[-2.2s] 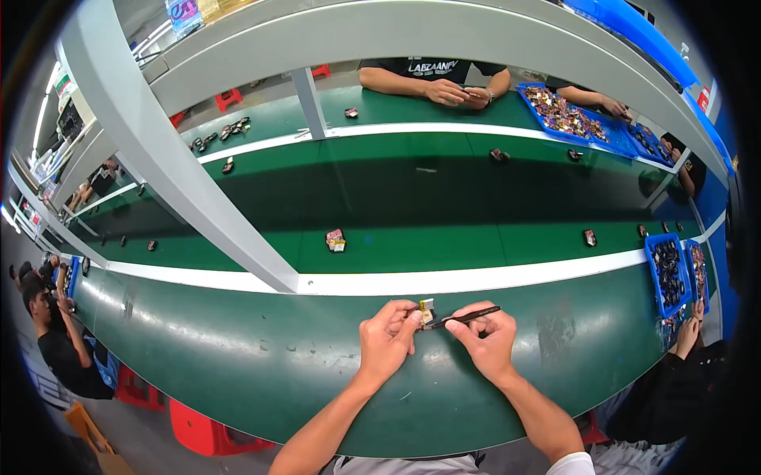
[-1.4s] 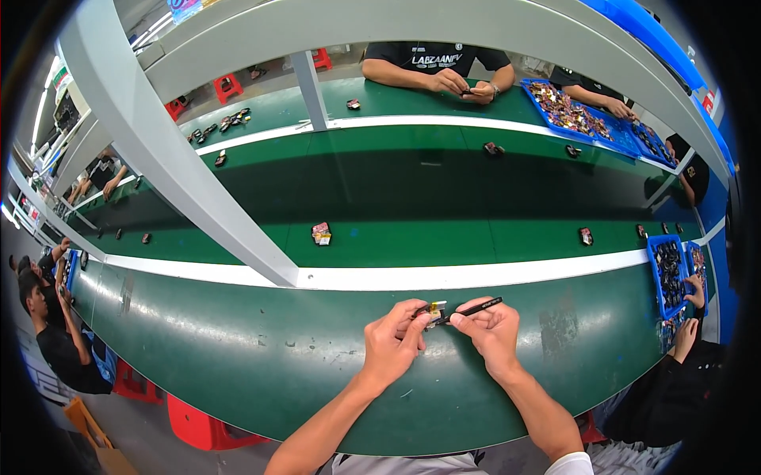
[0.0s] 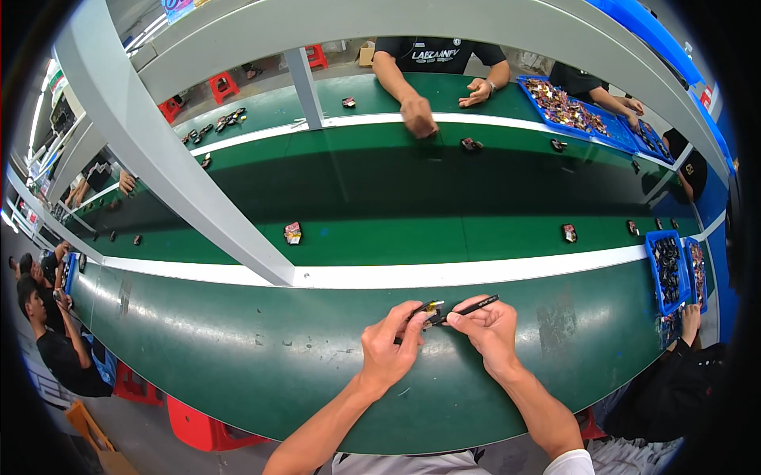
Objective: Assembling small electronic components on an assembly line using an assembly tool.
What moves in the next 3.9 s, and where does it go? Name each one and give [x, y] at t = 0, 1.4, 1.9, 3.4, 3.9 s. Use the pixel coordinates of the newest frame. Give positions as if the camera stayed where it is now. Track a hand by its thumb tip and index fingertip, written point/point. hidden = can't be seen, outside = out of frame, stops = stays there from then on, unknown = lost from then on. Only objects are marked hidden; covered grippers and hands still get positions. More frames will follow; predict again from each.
black tweezers: [466, 310] [467, 321] [466, 322] [462, 336] [456, 336]
right hand: [452, 315]/[457, 309] [451, 325]/[459, 320] [450, 327]/[457, 320] [445, 333]/[448, 335] [443, 333]/[444, 330]

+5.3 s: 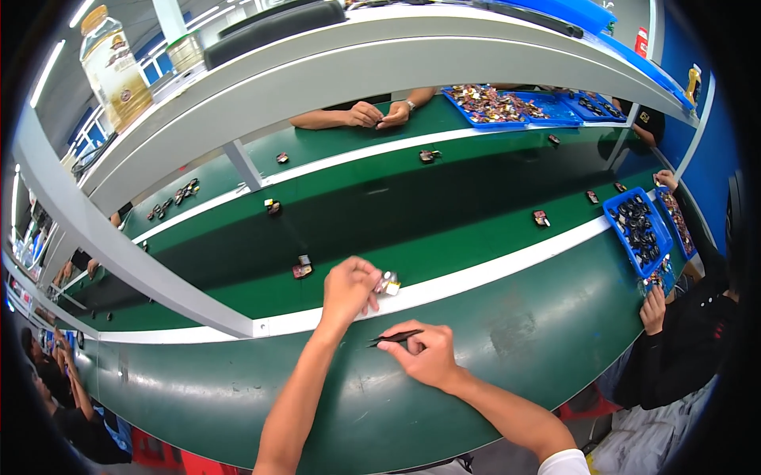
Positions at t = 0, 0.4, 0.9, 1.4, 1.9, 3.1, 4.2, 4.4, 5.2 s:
black tweezers: [396, 337] [407, 331] [404, 337] [405, 331] [405, 332] [406, 334] [410, 345] [408, 346] [405, 352]
small black electronic module with battery: [386, 284] [359, 349] [360, 344] [360, 344] [362, 345] [365, 346] [368, 347] stops
left hand: [377, 274]/[375, 277] [360, 340]/[362, 337] [361, 341]/[361, 337] [363, 342]/[363, 336] [362, 343]/[364, 336] [364, 343]/[364, 338] [362, 342]/[371, 334] stops
right hand: [385, 343]/[392, 335] [392, 339]/[396, 331] [390, 344]/[395, 334] [392, 342]/[395, 333] [394, 344]/[395, 337] [393, 344]/[396, 339] [392, 352]/[399, 346] [389, 352]/[395, 346] [389, 357]/[395, 353]

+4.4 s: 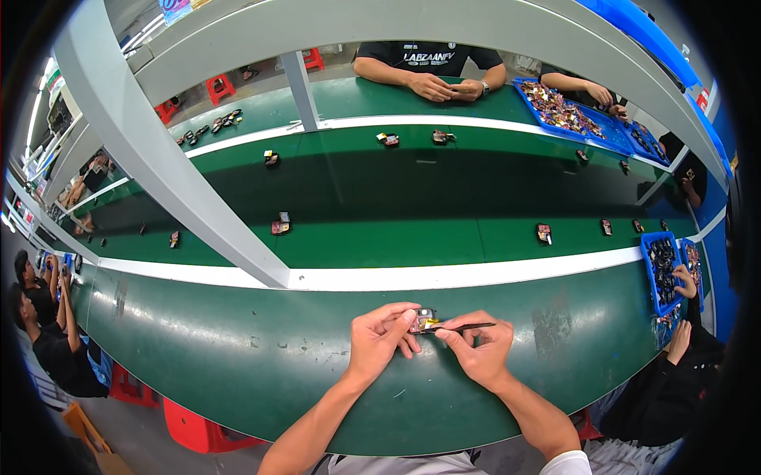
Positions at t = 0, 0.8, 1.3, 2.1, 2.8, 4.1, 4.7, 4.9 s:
black tweezers: [461, 327] [457, 332] [455, 333] [453, 343] [464, 314] [465, 308] [458, 314] [457, 313]
small black electronic module with battery: [424, 321] [428, 324] [427, 324] [424, 324] [388, 247] [326, 246] stops
small black electronic module with battery: [543, 233] [543, 233] [543, 233] [543, 233] [543, 233] [448, 329] [427, 327] [430, 328]
left hand: [411, 314]/[419, 306] [415, 318]/[421, 309] [412, 316]/[419, 308] [419, 322]/[419, 310] [373, 239]/[367, 238] [402, 300]/[403, 300] [411, 308]/[411, 306] [413, 310]/[414, 306]
right hand: [440, 330]/[448, 324] [439, 334]/[447, 332] [437, 337]/[444, 330] [435, 338]/[436, 339] [449, 311]/[456, 307] [448, 316]/[454, 306] [441, 322]/[448, 314] [441, 321]/[447, 314]

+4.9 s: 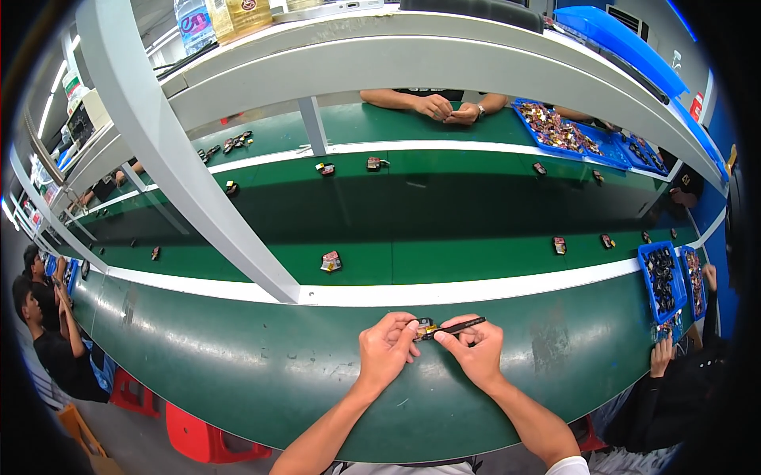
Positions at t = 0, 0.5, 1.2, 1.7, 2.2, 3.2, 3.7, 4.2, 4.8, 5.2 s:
black tweezers: [455, 327] [458, 323] [461, 336] [459, 338] [457, 340] [452, 354] [450, 354] [439, 350] [452, 330] [448, 330]
small black electronic module with battery: [424, 329] [426, 328] [427, 331] [428, 333] [427, 336] [426, 332] [428, 332] [416, 329] [326, 247] [326, 247]
small black electronic module with battery: [559, 246] [559, 246] [559, 246] [559, 246] [559, 246] [559, 246] [559, 246] [559, 246] [559, 246] [545, 233]
left hand: [414, 324]/[416, 321] [416, 324]/[416, 319] [417, 323]/[420, 320] [415, 325]/[420, 323] [417, 327]/[422, 326] [418, 328]/[420, 321] [420, 328]/[421, 323] [414, 323]/[414, 321] [409, 219]/[408, 215] [486, 246]/[482, 241]
right hand: [441, 334]/[446, 327] [444, 332]/[448, 324] [443, 338]/[449, 334] [441, 341]/[446, 339] [439, 343]/[444, 342] [437, 348]/[438, 348] [437, 347]/[435, 350] [427, 344]/[431, 345] [439, 327]/[447, 323] [435, 330]/[444, 326]

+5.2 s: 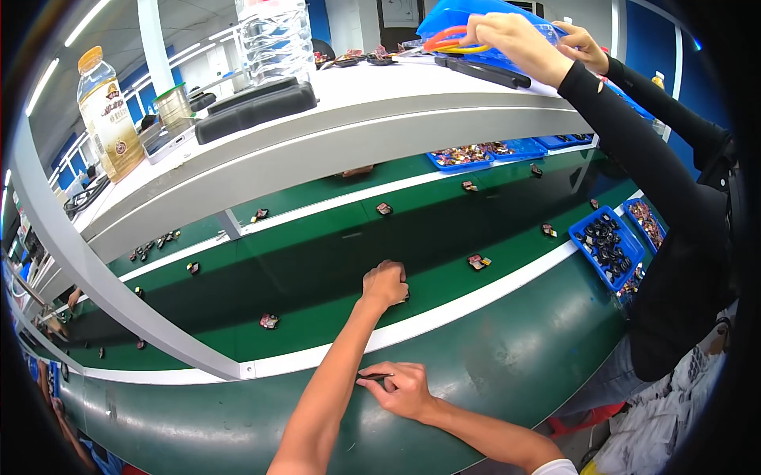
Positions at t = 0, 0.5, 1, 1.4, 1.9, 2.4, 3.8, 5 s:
black tweezers: [375, 376] [374, 378] [387, 368] [387, 372] [381, 370] [388, 373] [390, 378] [385, 384]
small black electronic module with battery: [402, 280] [359, 323] [336, 382] [339, 382] [340, 383] [347, 382] [354, 380] [359, 382]
left hand: [404, 285]/[398, 281] [354, 309]/[354, 311] [339, 373]/[341, 373] [345, 377]/[344, 375] [347, 378]/[345, 375] [346, 378]/[352, 370] stops

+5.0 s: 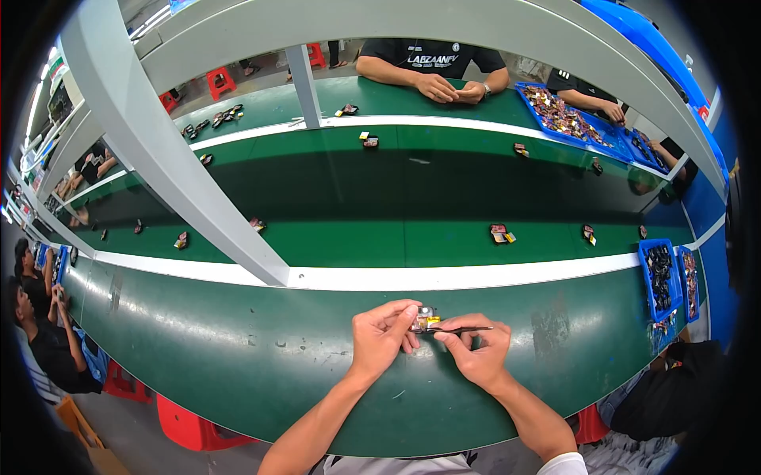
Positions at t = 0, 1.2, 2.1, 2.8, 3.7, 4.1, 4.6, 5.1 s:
black tweezers: [461, 330] [456, 325] [443, 327] [461, 309] [461, 309] [461, 310] [467, 317] [465, 320]
small black electronic module with battery: [426, 319] [392, 262] [324, 228] stops
small black electronic module with battery: [501, 234] [501, 234] [481, 237] [433, 311] stops
left hand: [413, 308]/[420, 305] [387, 257]/[386, 252] [453, 229]/[447, 225] [405, 302]/[408, 299] [420, 312]/[422, 304] [419, 313]/[423, 303] [418, 310]/[426, 305] [417, 311]/[423, 300]
right hand: [439, 331]/[446, 328] [443, 321]/[450, 321] [433, 323]/[438, 321] [445, 314]/[453, 307] [446, 315]/[451, 307] [448, 317]/[452, 309] [448, 321]/[454, 316] [445, 323]/[452, 317]

